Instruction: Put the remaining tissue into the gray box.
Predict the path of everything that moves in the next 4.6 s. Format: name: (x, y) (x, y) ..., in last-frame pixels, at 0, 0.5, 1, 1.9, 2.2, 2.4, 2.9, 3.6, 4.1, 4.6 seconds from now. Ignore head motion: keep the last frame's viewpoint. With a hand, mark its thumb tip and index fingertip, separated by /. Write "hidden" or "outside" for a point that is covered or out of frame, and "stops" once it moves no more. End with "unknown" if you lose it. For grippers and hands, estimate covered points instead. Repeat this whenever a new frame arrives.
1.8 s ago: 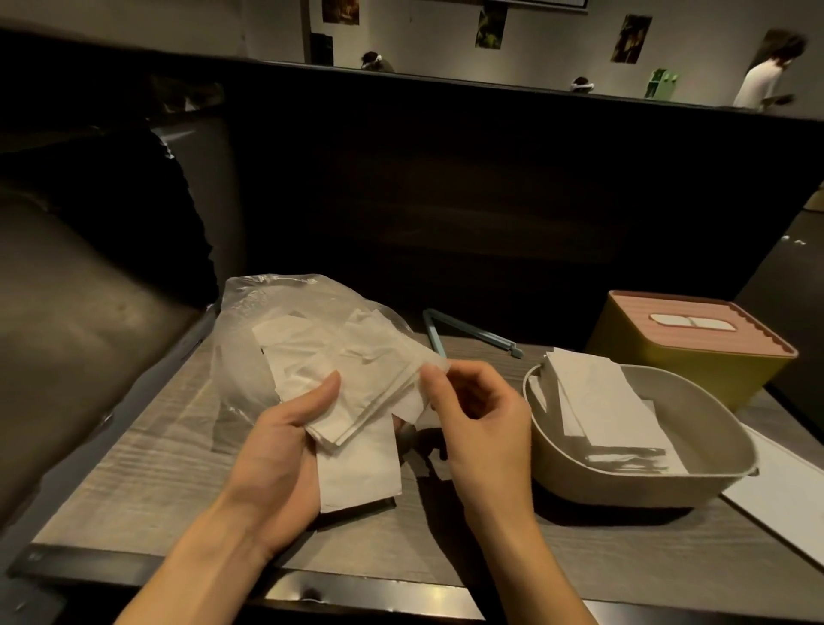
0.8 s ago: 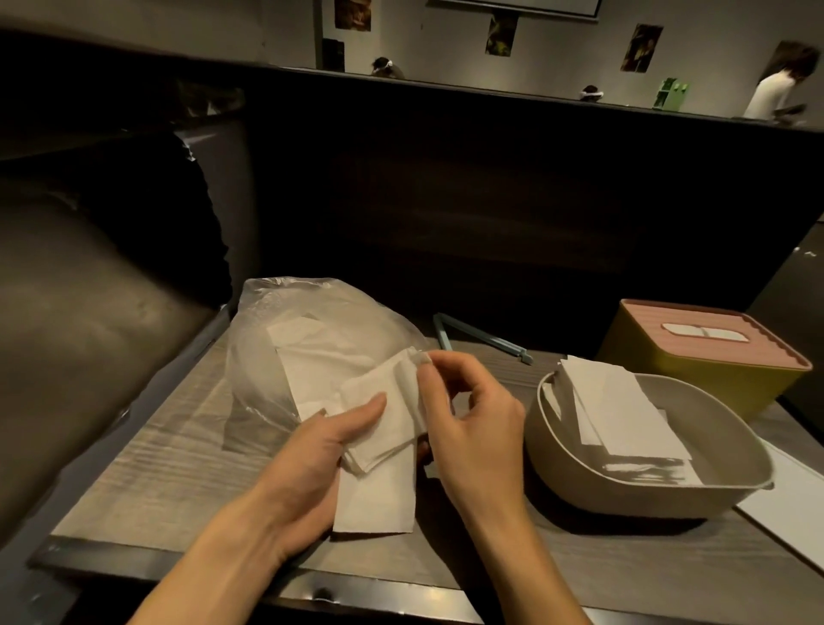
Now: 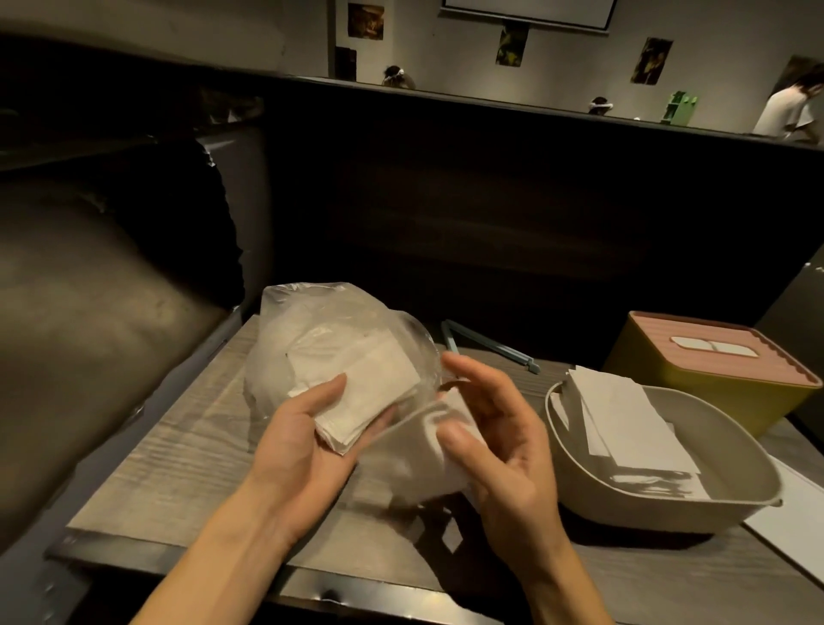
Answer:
stack of white tissues: (373, 402) (405, 415) (422, 440) (425, 441) (425, 448) (420, 449) (422, 445) (424, 466) (594, 420) (708, 430)
left hand: (349, 377)/(376, 368) (410, 431)/(423, 399) (402, 447)/(413, 419) (397, 479)/(377, 356) (435, 460)/(409, 388) (410, 458)/(413, 407) (407, 451)/(399, 391) (389, 419)/(402, 409) (566, 343)/(590, 337) (681, 370)/(691, 356)
right hand: (443, 427)/(443, 363) (446, 396)/(450, 366) (452, 458)/(449, 410) (445, 468)/(460, 380) (448, 465)/(454, 390) (452, 452)/(446, 404) (448, 445)/(447, 396) (466, 475)/(472, 435) (632, 427)/(671, 381) (745, 437)/(729, 434)

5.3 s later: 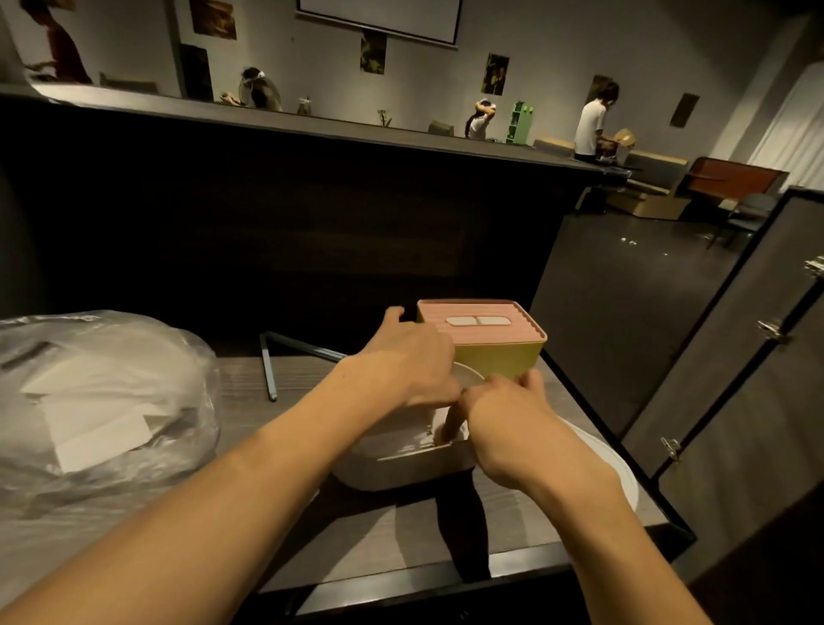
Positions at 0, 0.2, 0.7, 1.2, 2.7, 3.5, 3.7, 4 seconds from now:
stack of white tissues: (444, 423) (442, 422) (424, 422) stops
stack of white tissues: hidden hidden hidden hidden (81, 382) (200, 425) (197, 438) (195, 444)
clear plastic bag: (100, 399) (100, 399) (100, 399) (104, 381) (36, 422) (41, 396) stops
left hand: (454, 373)/(429, 382) (454, 369)/(422, 398) (130, 364)/(163, 373) (18, 389)/(49, 290) outside/(54, 335) (117, 474)/(195, 405) (142, 483)/(198, 425) (173, 448)/(198, 436)
right hand: (478, 433)/(447, 420) (480, 427)/(448, 416) (201, 390)/(154, 380) (80, 431)/(135, 361) (105, 383)/(90, 367) (211, 418)/(215, 398) (209, 421)/(215, 403) (215, 410)/(203, 403)

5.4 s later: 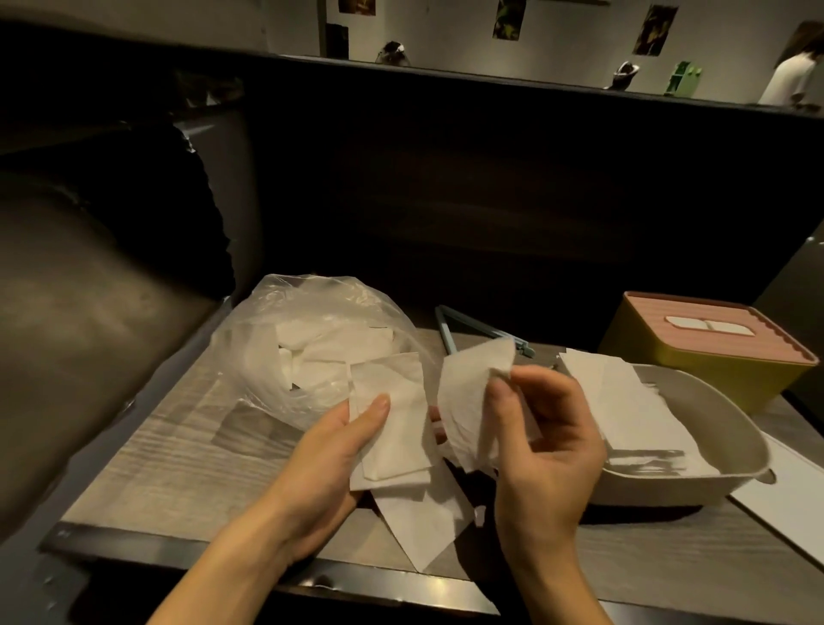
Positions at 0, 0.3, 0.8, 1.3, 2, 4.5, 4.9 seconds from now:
stack of white tissues: (397, 432) (398, 432) (388, 433) (345, 402) (377, 447) (359, 487) (265, 357)
clear plastic bag: (313, 348) (313, 348) (313, 348) (313, 348) (313, 348) (318, 361) (328, 334)
left hand: (384, 399)/(414, 396) (408, 408)/(434, 387) (382, 389)/(416, 388) (322, 363)/(370, 355) (349, 371)/(416, 389) (380, 453)/(398, 453) (253, 318)/(299, 309)
right hand: (491, 384)/(501, 376) (424, 405)/(442, 404) (413, 416)/(418, 384) (417, 432)/(439, 391) (377, 406)/(370, 355) (368, 375)/(365, 366) (354, 381)/(341, 357)

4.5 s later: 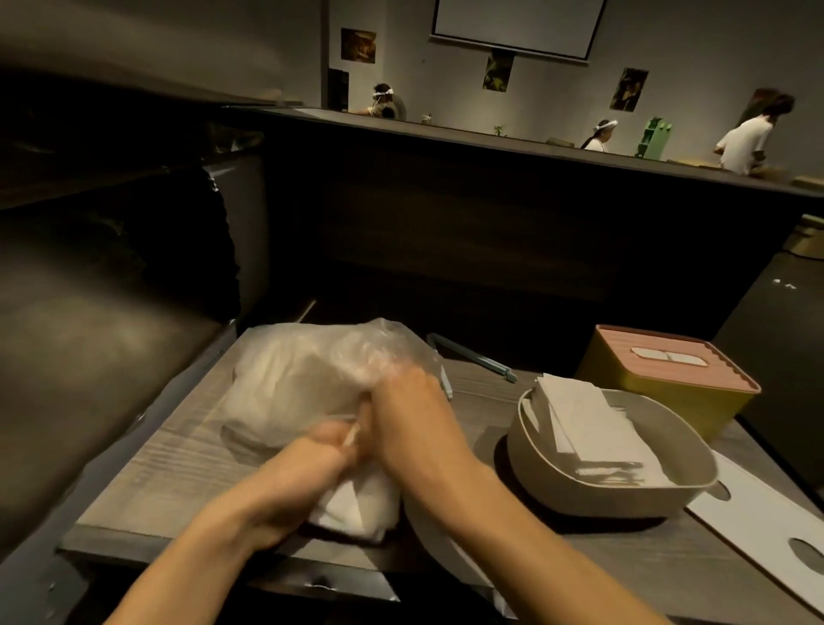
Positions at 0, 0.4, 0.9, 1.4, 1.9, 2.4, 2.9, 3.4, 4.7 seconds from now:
stack of white tissues: (358, 496) (282, 372) (275, 365) (301, 368) (362, 406) (369, 408) (366, 408) (361, 411) (387, 428)
small bunch of white tissues: hidden hidden (374, 358) (397, 349) (423, 378) (410, 407) (401, 408) (452, 392) hidden
clear plastic bag: (322, 380) (331, 355) (331, 378) (327, 366) stops
left hand: (377, 464)/(394, 466) (275, 337)/(312, 331) (270, 345)/(293, 348) (294, 347)/(315, 349) (357, 382)/(389, 380) (371, 393)/(376, 380) (362, 390)/(375, 378) (362, 395)/(379, 380) (388, 393)/(407, 388)
right hand: (368, 394)/(365, 386) (355, 399)/(344, 377) (386, 368)/(375, 367) (394, 366)/(399, 350) (422, 397)/(411, 378) (439, 391)/(421, 390) (416, 397)/(422, 365) (461, 379)/(507, 329) (404, 411)/(417, 387)

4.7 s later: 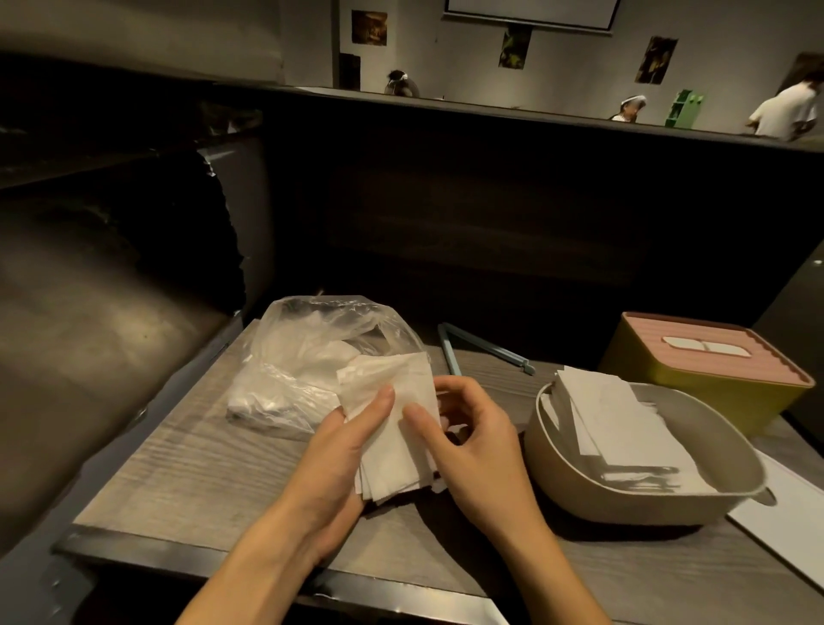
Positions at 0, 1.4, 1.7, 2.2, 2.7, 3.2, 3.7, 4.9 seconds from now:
stack of white tissues: (390, 425) (426, 442) (424, 449) (428, 440) (427, 439) (459, 423) (719, 417) (694, 453)
left hand: (391, 388)/(412, 382) (395, 464)/(394, 380) (392, 461)/(394, 389) (387, 459)/(405, 422) (385, 449)/(399, 422) (411, 372)/(411, 337) (670, 343)/(672, 319) (669, 399)/(665, 397)
right hand: (409, 408)/(423, 381) (454, 469)/(457, 381) (458, 466)/(461, 382) (461, 458)/(463, 386) (459, 445)/(465, 380) (495, 429)/(510, 389) (745, 425)/(750, 408) (729, 472)/(682, 479)

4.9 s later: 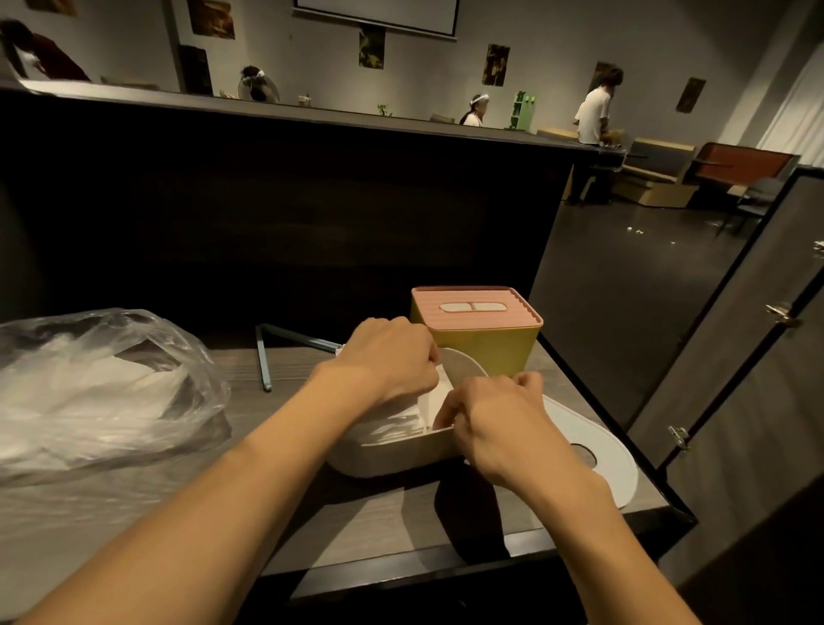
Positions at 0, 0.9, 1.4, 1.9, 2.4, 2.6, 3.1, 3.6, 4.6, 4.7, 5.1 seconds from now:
loose bunch of white tissues: hidden hidden hidden hidden hidden hidden hidden (118, 390) (169, 350) (156, 358) (129, 378)
clear plastic bag: (100, 393) (100, 393) (67, 416) (87, 413) (96, 428) (122, 417) (141, 396) (150, 393) (88, 391) (85, 382) (85, 382)
left hand: (431, 357)/(438, 355) (96, 383)/(144, 379) (38, 459)/(54, 395) (58, 386)/(108, 364) (12, 458)/(92, 388) (33, 428)/(74, 383) (42, 395)/(75, 358) (69, 399)/(107, 364) (88, 368)/(126, 360) (75, 360)/(160, 349) (118, 369)/(159, 362)
right hand: (464, 406)/(440, 420) (150, 379)/(112, 376) (108, 444)/(94, 381) (88, 374)/(53, 360) (137, 441)/(109, 379) (179, 418)/(157, 367) (159, 377)/(146, 363) (122, 397)/(130, 355) (183, 338)/(171, 339) (183, 350)/(163, 351) (160, 351)/(130, 357)

